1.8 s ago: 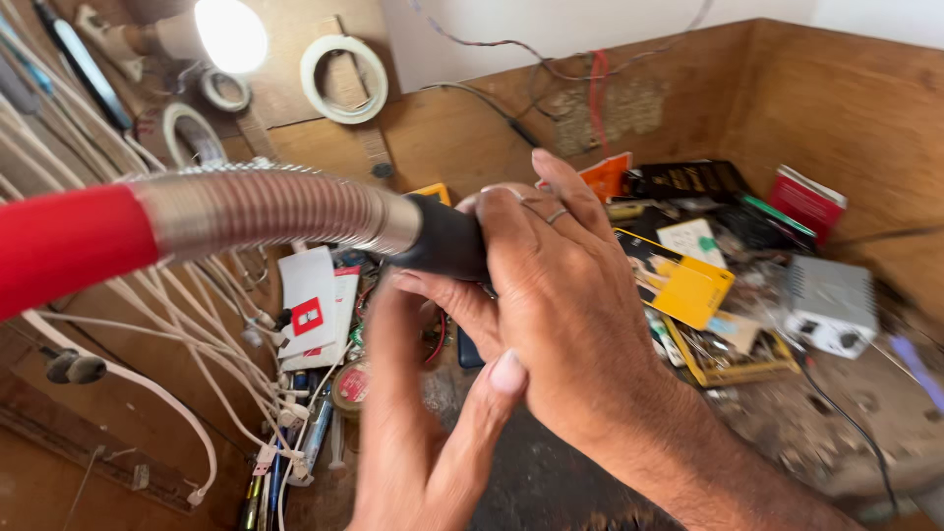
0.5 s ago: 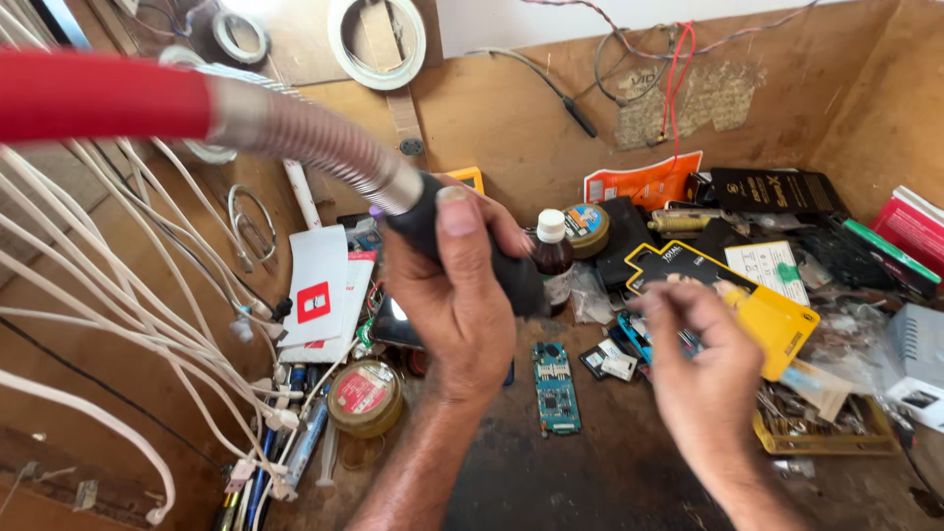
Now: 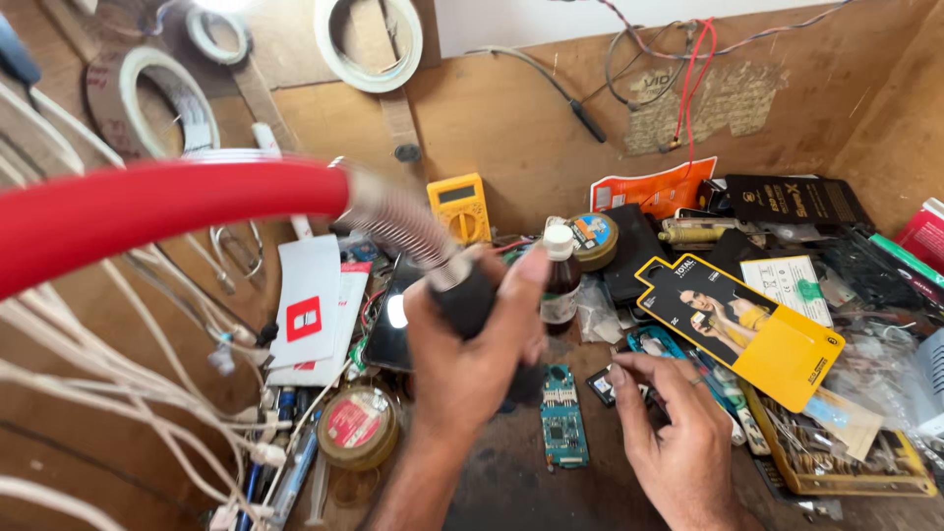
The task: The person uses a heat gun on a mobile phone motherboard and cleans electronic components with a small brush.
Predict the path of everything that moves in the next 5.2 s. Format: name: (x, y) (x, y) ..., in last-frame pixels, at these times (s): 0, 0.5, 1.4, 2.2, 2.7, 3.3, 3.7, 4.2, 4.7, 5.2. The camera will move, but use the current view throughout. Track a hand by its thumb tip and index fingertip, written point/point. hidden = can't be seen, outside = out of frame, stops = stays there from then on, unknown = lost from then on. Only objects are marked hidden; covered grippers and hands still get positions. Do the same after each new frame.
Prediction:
black heat gun with red hose: (472, 310) (496, 325) (482, 333) (439, 308) (427, 300) (480, 323) (502, 320) (482, 321) (496, 322) (507, 324)
blue-green phone motherboard: (562, 417) (562, 417) (562, 417) (560, 417) (561, 428) (531, 430) stops
left hand: (541, 261)/(526, 317) (559, 272)/(548, 329) (559, 283)/(548, 338) (496, 266)/(479, 315) (484, 251)/(471, 304) (542, 281)/(522, 338) (556, 276)/(537, 324) (537, 281)/(527, 330) (548, 282)/(535, 329) (573, 293)/(562, 352)
right hand: (619, 375)/(628, 358) (609, 373)/(618, 363) (619, 372)/(625, 360) (521, 481)/(584, 397) (589, 461)/(599, 381) (625, 392)/(640, 351) (620, 393)/(634, 355) (592, 386)/(596, 354) (586, 390)/(586, 368) (600, 399)/(601, 376)

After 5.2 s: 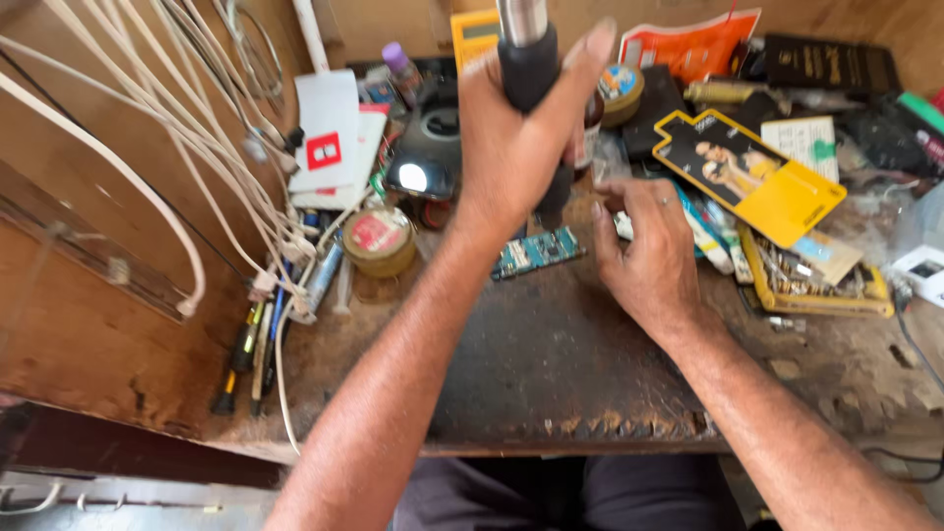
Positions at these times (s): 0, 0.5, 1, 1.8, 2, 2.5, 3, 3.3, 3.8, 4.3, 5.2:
black heat gun with red hose: (533, 91) (523, 101) (493, 100) (524, 106) (496, 104) (527, 102) (490, 90) (523, 89) (503, 94) (522, 104) (484, 88)
left hand: (598, 52)/(580, 124) (576, 56)/(568, 120) (560, 47)/(554, 108) (570, 47)/(559, 106) (559, 40)/(555, 108) (571, 59)/(560, 112) (546, 47)/(544, 99) (579, 41)/(565, 100) (561, 42)/(559, 102) (564, 58)/(560, 112) (532, 41)/(539, 99)
right hand: (603, 212)/(607, 187) (616, 206)/(625, 186) (619, 203)/(628, 183) (616, 203)/(625, 183) (618, 201)/(627, 183) (621, 201)/(629, 186) (621, 202)/(629, 185) (607, 206)/(611, 185) (625, 184)/(631, 173) stops

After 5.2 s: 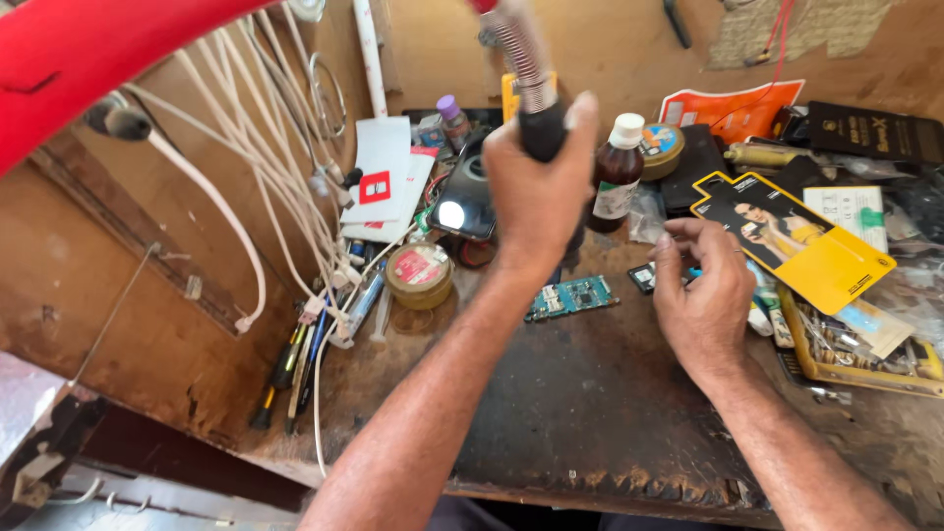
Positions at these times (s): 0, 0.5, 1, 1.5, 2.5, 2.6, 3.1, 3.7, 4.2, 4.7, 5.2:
black heat gun with red hose: (544, 142) (563, 158) (571, 144) (545, 157) (535, 149) (555, 167) (557, 147) (572, 169) (551, 154) (579, 165) (538, 156)
left hand: (594, 104)/(594, 155) (611, 118)/(603, 171) (615, 103)/(613, 150) (603, 113)/(599, 166) (589, 111)/(588, 157) (601, 125)/(594, 174) (608, 97)/(599, 148) (617, 122)/(603, 172) (606, 119)/(602, 170) (623, 118)/(614, 167) (597, 115)/(594, 164)
right hand: (665, 238)/(675, 232) (662, 237)/(672, 233) (665, 237)/(674, 230) (666, 237)/(674, 231) (669, 234)/(678, 226) (672, 234)/(678, 228) (684, 226)/(688, 226) stops

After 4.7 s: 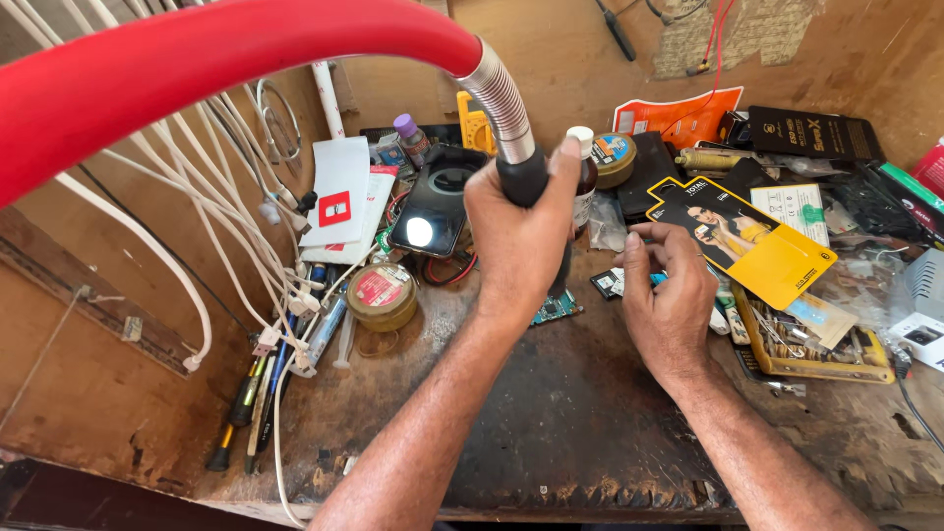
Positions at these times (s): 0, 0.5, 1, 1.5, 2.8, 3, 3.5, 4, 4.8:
black heat gun with red hose: (525, 186) (485, 178) (516, 184) (476, 181) (518, 180) (492, 183) (496, 175) (488, 179) (497, 174)
left hand: (562, 139)/(559, 186) (538, 137)/(540, 183) (553, 142)/(548, 191) (520, 135)/(523, 181) (557, 142)/(550, 192) (545, 138)/(546, 184) (532, 139)/(536, 185) (531, 140)/(535, 187) (546, 140)/(544, 188)
right hand: (631, 237)/(637, 236) (633, 238)/(640, 237) (633, 238)/(639, 237) (720, 231)/(698, 229) (642, 235)/(640, 247) (645, 231)/(641, 242) (647, 235)/(642, 249) (624, 241)/(628, 256) (629, 237)/(633, 255)

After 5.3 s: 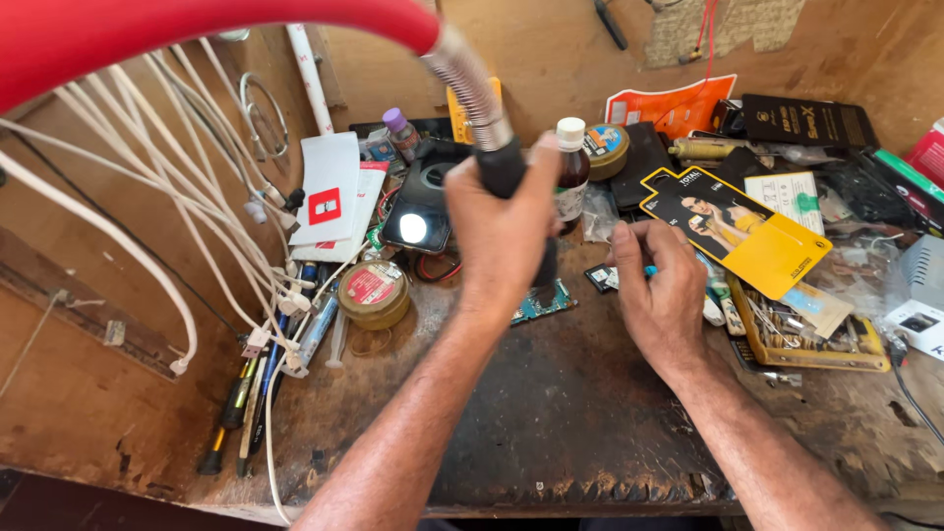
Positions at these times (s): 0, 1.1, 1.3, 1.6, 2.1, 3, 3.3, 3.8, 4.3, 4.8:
black heat gun with red hose: (504, 177) (504, 176) (484, 178) (481, 177) (482, 166) (495, 166) (502, 167) (482, 171) (519, 171) (481, 169)
left hand: (547, 139)/(547, 185) (539, 138)/(538, 183) (534, 136)/(537, 187) (528, 133)/(532, 186) (526, 133)/(527, 184) (536, 129)/(538, 182) (541, 122)/(540, 169) (529, 129)/(529, 182) (551, 136)/(544, 185) (523, 135)/(529, 176)

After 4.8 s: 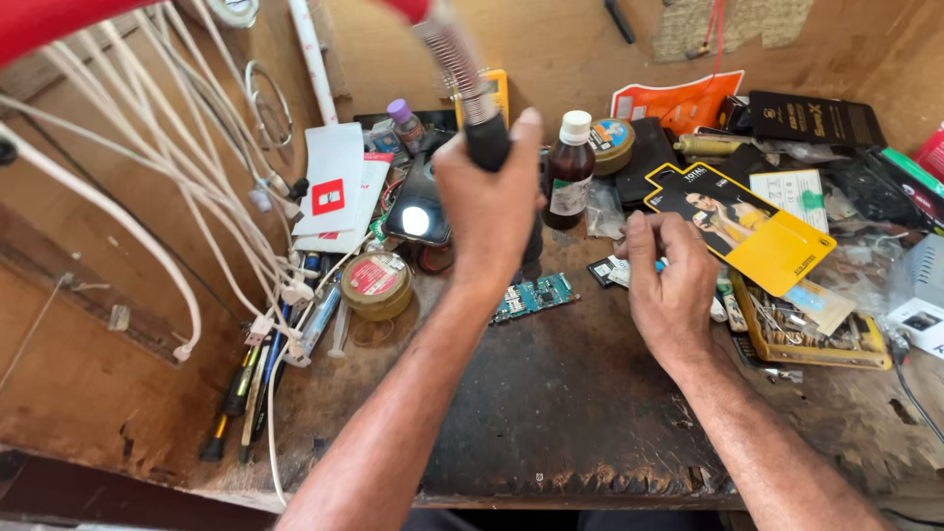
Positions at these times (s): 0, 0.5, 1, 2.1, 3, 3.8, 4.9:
black heat gun with red hose: (491, 150) (521, 150) (497, 147) (524, 148) (493, 147) (487, 145) (528, 156)
left hand: (535, 116)/(539, 158) (560, 118)/(557, 161) (540, 109)/(535, 158) (566, 110)/(562, 160) (534, 110)/(535, 156) (537, 113)/(538, 161) (573, 119)/(567, 165)

